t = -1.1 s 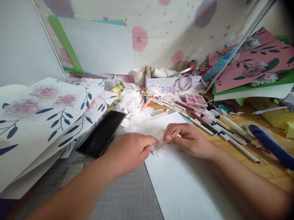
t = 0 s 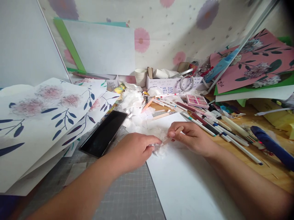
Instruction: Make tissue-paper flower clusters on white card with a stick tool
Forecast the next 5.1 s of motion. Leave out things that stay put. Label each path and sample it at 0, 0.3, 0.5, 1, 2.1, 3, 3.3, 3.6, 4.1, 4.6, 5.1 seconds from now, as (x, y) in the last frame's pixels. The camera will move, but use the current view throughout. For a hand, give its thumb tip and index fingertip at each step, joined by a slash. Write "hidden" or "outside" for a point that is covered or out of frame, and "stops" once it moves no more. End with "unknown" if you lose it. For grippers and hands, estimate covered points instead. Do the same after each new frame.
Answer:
flat wooden craft stick: (172, 136) (172, 135) (170, 137) (171, 132) hidden (170, 132) (170, 132) (170, 132) (171, 131) (174, 129) (172, 130)
left hand: (150, 146)/(160, 144) (147, 140)/(150, 145) (149, 145)/(150, 149) (150, 144)/(153, 142) (155, 145)/(151, 147) (155, 153)/(158, 157) (145, 147)/(145, 153) (131, 134)/(132, 134) (139, 135)/(140, 139) (143, 138)/(142, 143) (148, 139)/(150, 144)
right hand: (168, 132)/(171, 139) (171, 132)/(171, 139) (167, 135)/(167, 141) (171, 127)/(172, 136) (157, 131)/(159, 138) (166, 126)/(174, 136) (166, 126)/(173, 136) (166, 125)/(174, 136) (167, 125)/(173, 136) (170, 122)/(176, 132) (168, 126)/(173, 136)

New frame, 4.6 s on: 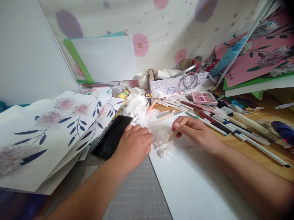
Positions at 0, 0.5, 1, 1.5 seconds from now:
flat wooden craft stick: (177, 130) (175, 132) (182, 129) (184, 133)
left hand: (149, 141)/(148, 146) (152, 142)/(155, 146) (161, 149)/(164, 153) (162, 151)/(166, 154)
right hand: (173, 124)/(180, 134) (170, 128)/(177, 138) (178, 123)/(184, 134) (176, 129)/(187, 144)

